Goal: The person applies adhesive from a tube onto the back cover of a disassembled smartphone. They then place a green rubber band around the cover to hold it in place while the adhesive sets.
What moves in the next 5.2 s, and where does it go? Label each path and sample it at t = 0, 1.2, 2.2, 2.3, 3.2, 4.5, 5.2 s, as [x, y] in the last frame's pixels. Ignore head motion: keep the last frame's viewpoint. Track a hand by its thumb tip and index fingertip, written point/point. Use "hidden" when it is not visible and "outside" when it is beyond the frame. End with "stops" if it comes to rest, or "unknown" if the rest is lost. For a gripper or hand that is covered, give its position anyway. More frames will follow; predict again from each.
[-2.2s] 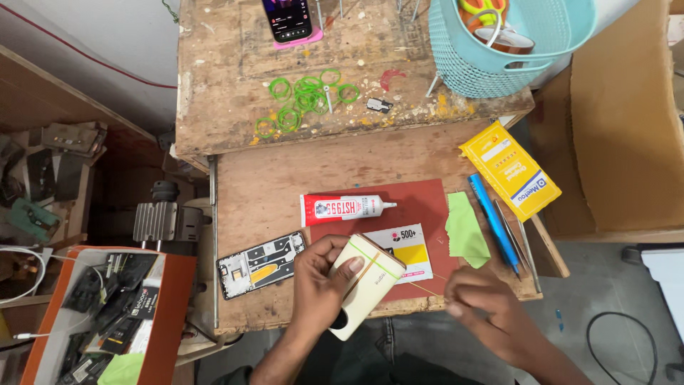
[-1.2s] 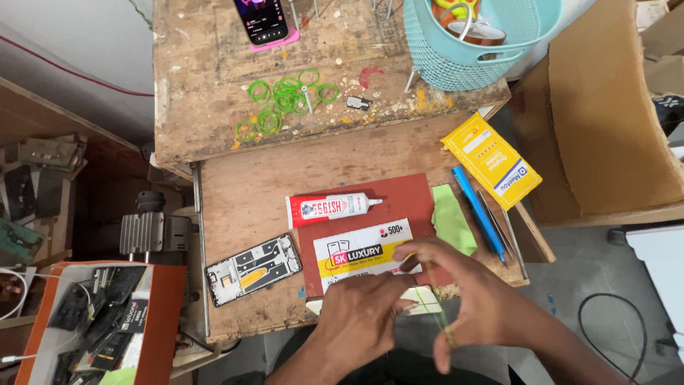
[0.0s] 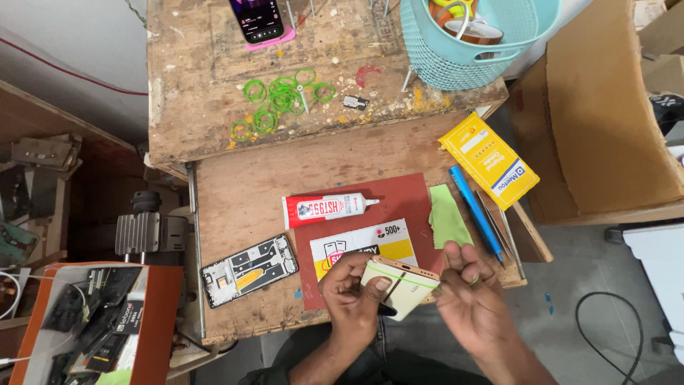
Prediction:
cream smartphone: [398, 289] [381, 314] [375, 309] [374, 310] [397, 297] [395, 298] [380, 288]
green rubber band: [404, 279] hidden [395, 274] [395, 274] [397, 298] [398, 299] [372, 258]
left hand: [386, 275]/[380, 262] [408, 320]/[421, 293] [382, 272]/[387, 269] [382, 272]/[386, 270] [387, 290]/[385, 279] [387, 300]/[391, 283] [367, 267]/[362, 260]
right hand: [475, 277]/[473, 256] [432, 289]/[399, 236] [423, 292]/[421, 270] [423, 292]/[422, 271] [431, 300]/[433, 292] [417, 299]/[404, 283] [397, 311]/[399, 297]

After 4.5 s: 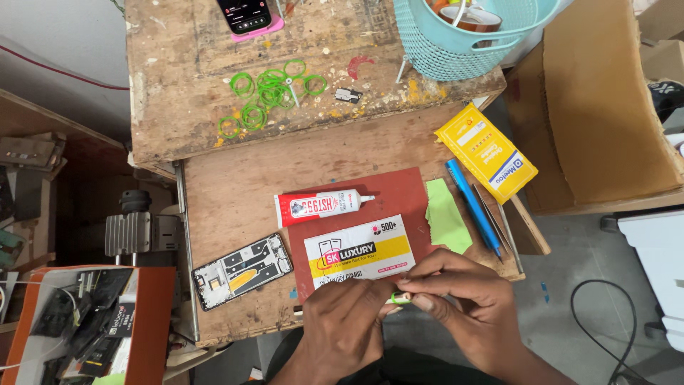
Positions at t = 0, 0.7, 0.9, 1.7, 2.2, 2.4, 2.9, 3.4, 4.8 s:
cream smartphone: [393, 298] [377, 286] [388, 288] [399, 301] [403, 302] [396, 299] [399, 307] [398, 304] [394, 309]
green rubber band: [397, 299] [369, 256] [351, 267] [331, 306] hidden hidden hidden hidden hidden
left hand: [384, 300]/[389, 283] [364, 267]/[358, 258] [368, 289]/[354, 255] [378, 305]/[372, 290] [383, 309]/[377, 296] [380, 308]/[373, 293] [413, 315]/[396, 300] [401, 310]/[392, 298] [402, 316]/[395, 304]
right hand: [416, 299]/[402, 282] [396, 308]/[397, 294] [415, 297]/[417, 278] [427, 306]/[422, 286] [427, 310]/[421, 283] [433, 299]/[427, 281] [423, 300]/[413, 282] [432, 306]/[422, 287] [419, 312]/[412, 293]

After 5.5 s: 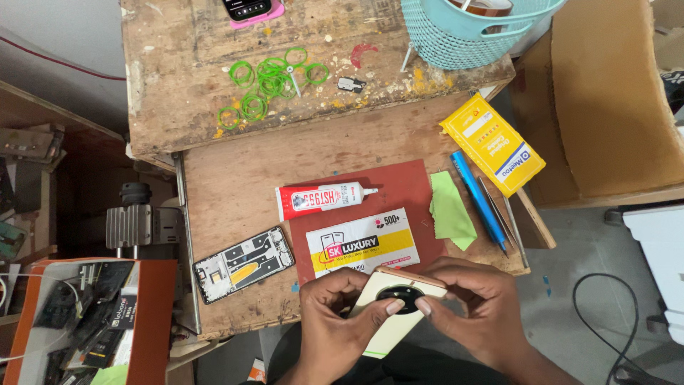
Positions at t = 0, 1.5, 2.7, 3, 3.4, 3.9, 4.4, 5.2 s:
cream smartphone: [392, 312] [392, 336] [390, 332] [389, 333] [385, 327] [399, 318] [397, 317] [312, 292]
green rubber band: [373, 354] [392, 375] [408, 365] [407, 364] [399, 357] hidden hidden hidden
left hand: [396, 301]/[387, 294] [368, 303]/[377, 300] [355, 302]/[371, 307] [352, 303]/[370, 301] [350, 303]/[366, 300] [399, 321]/[389, 308] [396, 315]/[389, 300] [314, 291]/[304, 279]
right hand: [422, 305]/[415, 289] [449, 324]/[430, 300] [415, 332]/[418, 312] [418, 334]/[418, 313] [418, 335]/[415, 309] [418, 327]/[413, 303] [410, 328]/[407, 300] [309, 65]/[312, 58]

